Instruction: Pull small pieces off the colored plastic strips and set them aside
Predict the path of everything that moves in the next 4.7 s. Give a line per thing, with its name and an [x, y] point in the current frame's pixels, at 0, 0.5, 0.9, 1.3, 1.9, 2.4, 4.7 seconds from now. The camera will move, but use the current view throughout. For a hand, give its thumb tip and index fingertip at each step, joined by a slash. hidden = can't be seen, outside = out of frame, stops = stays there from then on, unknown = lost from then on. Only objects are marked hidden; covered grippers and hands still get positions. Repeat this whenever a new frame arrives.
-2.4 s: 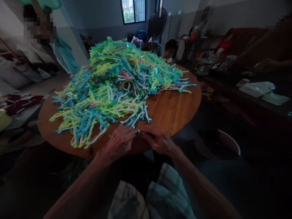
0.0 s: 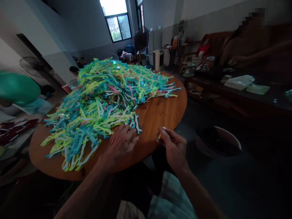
blue and white plastic strip: [137, 124] [143, 128] [151, 127] [152, 130] [149, 139] [140, 142] hidden
left hand: [137, 137]/[137, 135] [138, 139]/[140, 139] [153, 130]/[153, 127] [148, 132]/[150, 134] [145, 141]/[147, 142] [134, 144]/[138, 149] [119, 147]/[113, 131]
right hand: [161, 130]/[158, 133] [168, 129]/[165, 134] [171, 127]/[167, 129] [171, 128]/[166, 133] [155, 135]/[154, 142] [145, 140]/[144, 144] [122, 112]/[124, 113]

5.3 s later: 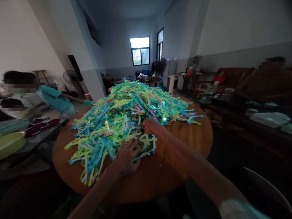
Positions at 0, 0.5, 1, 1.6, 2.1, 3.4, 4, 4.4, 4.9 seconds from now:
blue and white plastic strip: hidden hidden [152, 149] [166, 148] [173, 157] [173, 181] [169, 182] stops
left hand: [138, 159]/[144, 146] [134, 161]/[138, 149] [147, 160]/[152, 157] [163, 149]/[160, 150] [173, 158]/[172, 159] [174, 184]/[174, 180] [177, 195]/[178, 185] [172, 188]/[177, 187] [174, 189]/[177, 193]

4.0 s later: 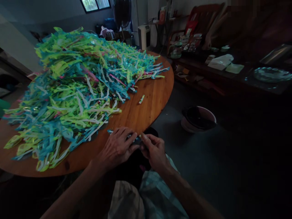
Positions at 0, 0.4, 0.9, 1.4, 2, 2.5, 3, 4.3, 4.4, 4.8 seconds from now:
short green and white plastic piece: [142, 99] [142, 99] [142, 99] [142, 99] [142, 99] [142, 99] [136, 108] [134, 115] stops
yellow and white plastic strip: hidden hidden hidden hidden hidden [112, 112] [112, 112] [115, 120] [117, 119] [122, 118]
left hand: [136, 143]/[138, 135] [133, 140]/[137, 137] [132, 140]/[136, 142] stops
right hand: [143, 134]/[141, 142] [143, 135]/[141, 142] [144, 135]/[141, 142] [145, 135]/[142, 142] [143, 137]/[142, 142] [135, 118]/[132, 119] [139, 110]/[139, 110] [135, 119]/[131, 115] [135, 119]/[131, 115] [136, 120]/[132, 119]

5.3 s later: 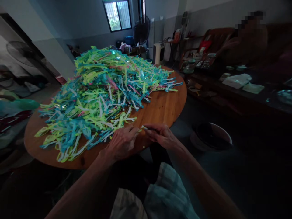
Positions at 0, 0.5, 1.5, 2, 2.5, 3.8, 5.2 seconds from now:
yellow and white plastic strip: hidden hidden [118, 125] [118, 125] [118, 125] [105, 140] [133, 131]
right hand: [146, 132]/[142, 131] [143, 132]/[140, 134] [144, 146]/[146, 138] [136, 146]/[135, 145] [213, 122]/[214, 129] [124, 121]/[122, 117] [142, 132]/[139, 129]

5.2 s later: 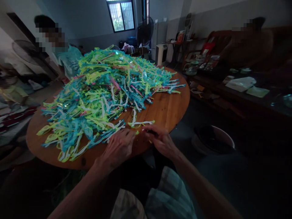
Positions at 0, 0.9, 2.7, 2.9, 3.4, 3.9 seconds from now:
yellow and white plastic strip: [142, 123] [142, 123] [133, 128] [125, 131] [129, 136] hidden
left hand: [132, 135]/[136, 138] [136, 139]/[136, 141] [71, 170]/[67, 157] [119, 142]/[122, 132] [122, 142]/[124, 143] [134, 142]/[133, 140]
right hand: [145, 134]/[142, 131] [143, 136]/[140, 134] [143, 130]/[141, 128] [132, 131]/[129, 131] unknown

